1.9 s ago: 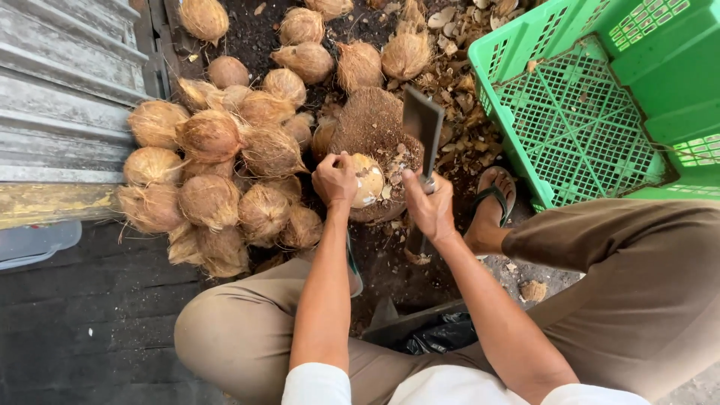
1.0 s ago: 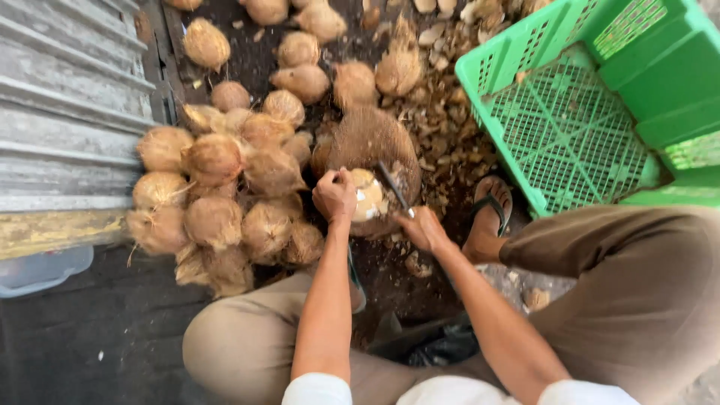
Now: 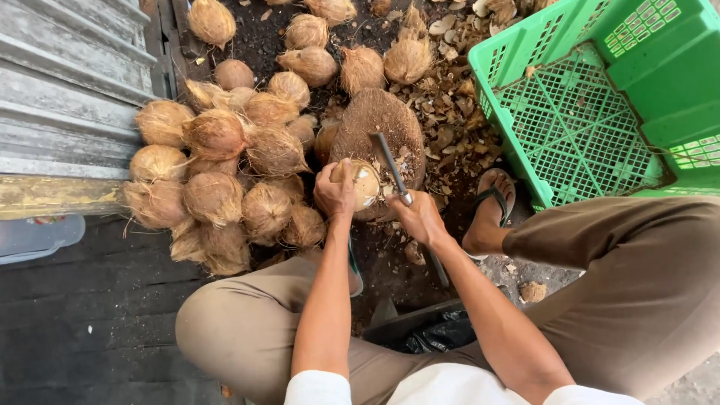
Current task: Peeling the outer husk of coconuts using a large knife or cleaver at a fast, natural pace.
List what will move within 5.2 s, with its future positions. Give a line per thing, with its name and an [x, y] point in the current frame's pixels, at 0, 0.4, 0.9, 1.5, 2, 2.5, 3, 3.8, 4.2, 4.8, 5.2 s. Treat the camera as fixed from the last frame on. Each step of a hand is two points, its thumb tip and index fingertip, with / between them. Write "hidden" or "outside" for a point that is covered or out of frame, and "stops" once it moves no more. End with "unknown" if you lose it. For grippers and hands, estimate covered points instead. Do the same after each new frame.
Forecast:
long-handled metal cleaver: [402, 188] [408, 180] [407, 188] [411, 181] [399, 193] [391, 204] [392, 207] [392, 196] [397, 189] [413, 175] [400, 181]
left hand: [349, 162]/[340, 165] [348, 164]/[341, 168] [357, 165]/[343, 169] [341, 171]/[335, 171] [349, 180]/[338, 174] [352, 177]/[333, 178] [344, 176]/[329, 180] [333, 171]/[329, 186] [324, 173]/[323, 179] [329, 179]/[327, 172] [328, 180]/[328, 173]
right hand: [388, 202]/[396, 216] [387, 187]/[400, 211] [388, 195]/[393, 215] [397, 186]/[407, 202] [386, 202]/[392, 219] [382, 215]/[393, 230] [378, 218]/[394, 239] [379, 201]/[394, 220] [386, 202]/[399, 215] [393, 177]/[400, 202] [382, 189]/[394, 212]

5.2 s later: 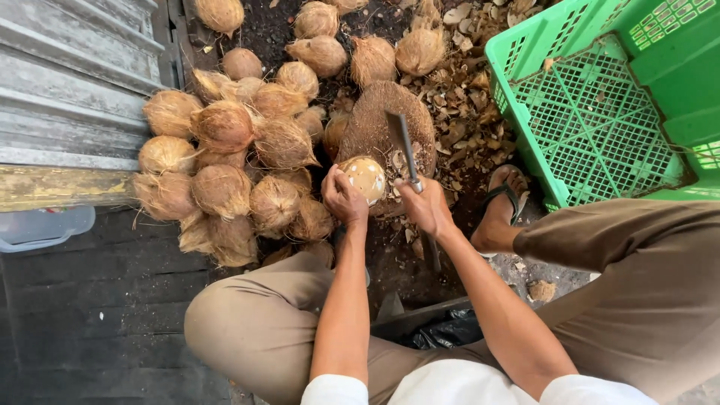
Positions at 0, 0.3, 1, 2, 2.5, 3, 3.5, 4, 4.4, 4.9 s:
partly shelled coconut: [360, 181] [361, 178] [374, 173] [374, 174] [373, 172] [373, 174] [376, 174] [371, 176] [365, 172] [374, 178]
long-handled metal cleaver: [413, 174] [404, 203] [432, 169] [421, 180] [428, 169] [437, 173] [411, 190] [414, 193] [406, 187] [423, 177]
left hand: [338, 171]/[339, 164] [343, 167]/[330, 169] [367, 144]/[360, 152] [363, 148]/[360, 156] [362, 145]/[360, 154] [364, 150]/[361, 155] [366, 149]/[360, 154] [360, 150]/[354, 156] [369, 148]/[344, 145] [364, 154]/[364, 158]
right hand: [394, 182]/[405, 205] [391, 210]/[400, 226] [416, 179]/[426, 192] [406, 189]/[417, 208] [411, 172]/[422, 196] [416, 175]/[420, 197] [402, 200]/[408, 214] [398, 201]/[415, 233] [394, 202]/[403, 213] [406, 180]/[416, 198]

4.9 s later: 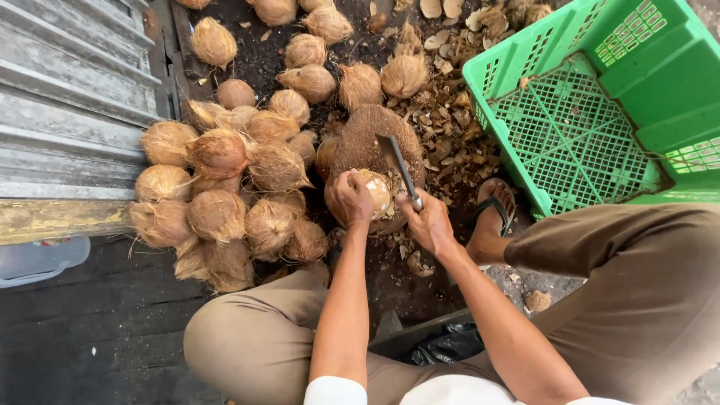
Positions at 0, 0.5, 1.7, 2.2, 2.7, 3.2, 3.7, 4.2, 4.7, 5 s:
long-handled metal cleaver: [412, 192] [405, 203] [398, 211] [404, 198] [405, 203] [409, 202] [400, 207] [400, 202] [408, 195] [413, 195]
left hand: [355, 172]/[354, 176] [359, 170]/[357, 175] [357, 179]/[342, 179] [354, 176]/[348, 173] [356, 177]/[350, 173] [351, 178]/[347, 177] [338, 174]/[341, 176] [346, 184]/[340, 184] [348, 183]/[344, 184] [351, 185]/[345, 184]
right hand: [396, 195]/[406, 213] [397, 207]/[407, 227] [389, 228]/[402, 240] [390, 205]/[402, 223] [391, 215]/[404, 229] [396, 215]/[405, 229] [389, 222]/[401, 234] [389, 211]/[402, 228] [389, 207]/[402, 224] [397, 204]/[406, 219]

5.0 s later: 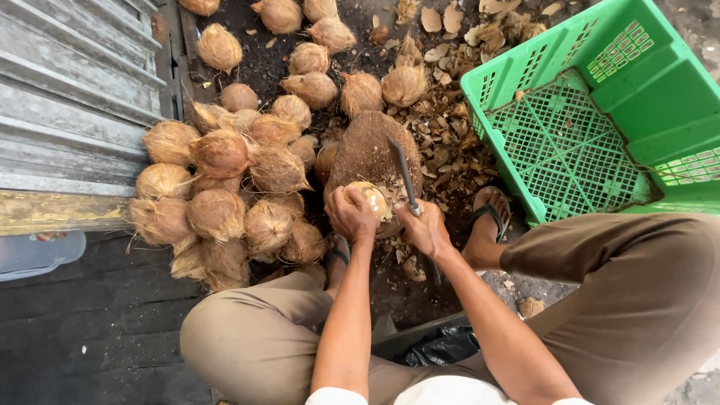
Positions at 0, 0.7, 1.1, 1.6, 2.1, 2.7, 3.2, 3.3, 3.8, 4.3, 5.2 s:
long-handled metal cleaver: [412, 199] [414, 209] [401, 209] [405, 211] [410, 208] [412, 200] [415, 201] [396, 209] [400, 205] [394, 214] [391, 209]
left hand: [352, 189]/[346, 188] [345, 181]/[339, 184] [351, 182]/[343, 189] [348, 185]/[340, 191] [334, 183]/[330, 197] [345, 185]/[339, 189] [349, 184]/[344, 188] [354, 183]/[347, 186] [341, 187]/[338, 190] [330, 188]/[335, 193] [342, 191]/[340, 195]
right hand: [396, 208]/[405, 223] [407, 220]/[415, 230] [389, 210]/[402, 231] [394, 221]/[405, 236] [404, 218]/[413, 225] [395, 203]/[403, 221] [395, 201]/[404, 223] [386, 222]/[397, 235] [386, 217]/[399, 232] [384, 221]/[397, 239] [384, 219]/[392, 236]

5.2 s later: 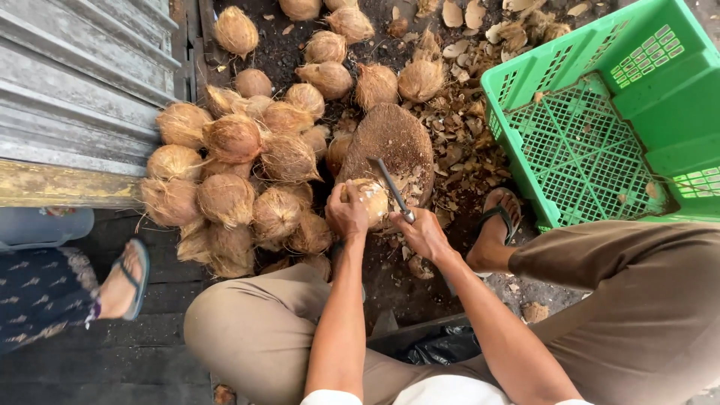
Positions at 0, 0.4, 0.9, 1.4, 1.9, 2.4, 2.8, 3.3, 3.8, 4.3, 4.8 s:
partly shelled coconut: [364, 202] [363, 202] [360, 204] [375, 208] [381, 198] [381, 197] [382, 196] [379, 198] [379, 195] [377, 204] [378, 205]
long-handled metal cleaver: [403, 206] [410, 209] [403, 222] [426, 208] [435, 196] [442, 193] [421, 203] [424, 197] [436, 180] [424, 197] [420, 205]
left hand: [352, 184]/[350, 188] [352, 181]/[348, 183] [341, 183]/[334, 198] [370, 190]/[354, 183] [369, 170]/[371, 180] [369, 172]/[370, 180] [367, 171]/[367, 179] [368, 171]/[367, 180] [369, 170]/[367, 179] [379, 182]/[366, 177] [379, 185]/[358, 183]
right hand: [395, 215]/[403, 233] [396, 221]/[408, 236] [394, 229]/[404, 247] [411, 217]/[424, 236] [415, 200]/[425, 225] [420, 195]/[424, 220] [407, 218]/[410, 224] [409, 210]/[416, 225] [418, 185]/[425, 211] [407, 211]/[423, 220] [410, 214]/[420, 223]

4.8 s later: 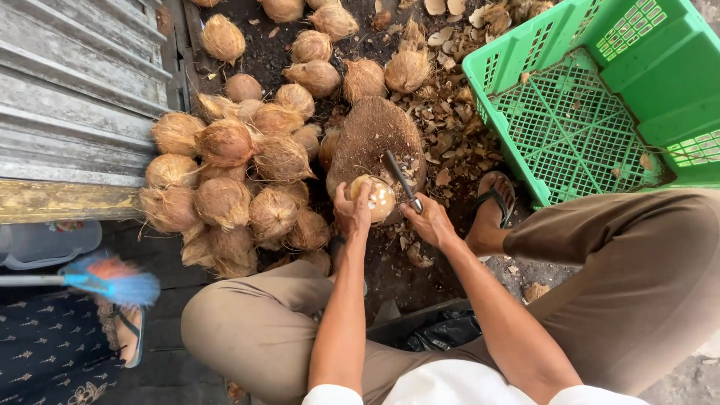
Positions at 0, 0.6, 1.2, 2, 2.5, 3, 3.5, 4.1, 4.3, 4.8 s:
partly shelled coconut: [370, 199] [363, 194] [363, 193] [364, 200] [356, 202] [359, 200] [354, 194] [354, 198] [355, 198] [345, 200]
long-handled metal cleaver: [411, 196] [413, 198] [405, 195] [406, 194] [392, 205] [404, 192] [406, 187] [404, 192] [394, 204] [399, 204]
left hand: [369, 180]/[350, 180] [357, 175]/[347, 173] [353, 172]/[350, 174] [356, 173]/[349, 177] [342, 184]/[338, 181] [343, 183]/[337, 180] [334, 171]/[336, 179] [336, 175]/[336, 183] [337, 175]/[337, 184] [317, 181]/[328, 193]
right hand: [401, 206]/[412, 214] [403, 212]/[412, 220] [394, 204]/[405, 220] [391, 201]/[403, 216] [383, 212]/[398, 231] [386, 201]/[399, 219] [389, 193]/[402, 216] [389, 202]/[400, 219] [379, 217]/[393, 231] [389, 214]/[398, 225]

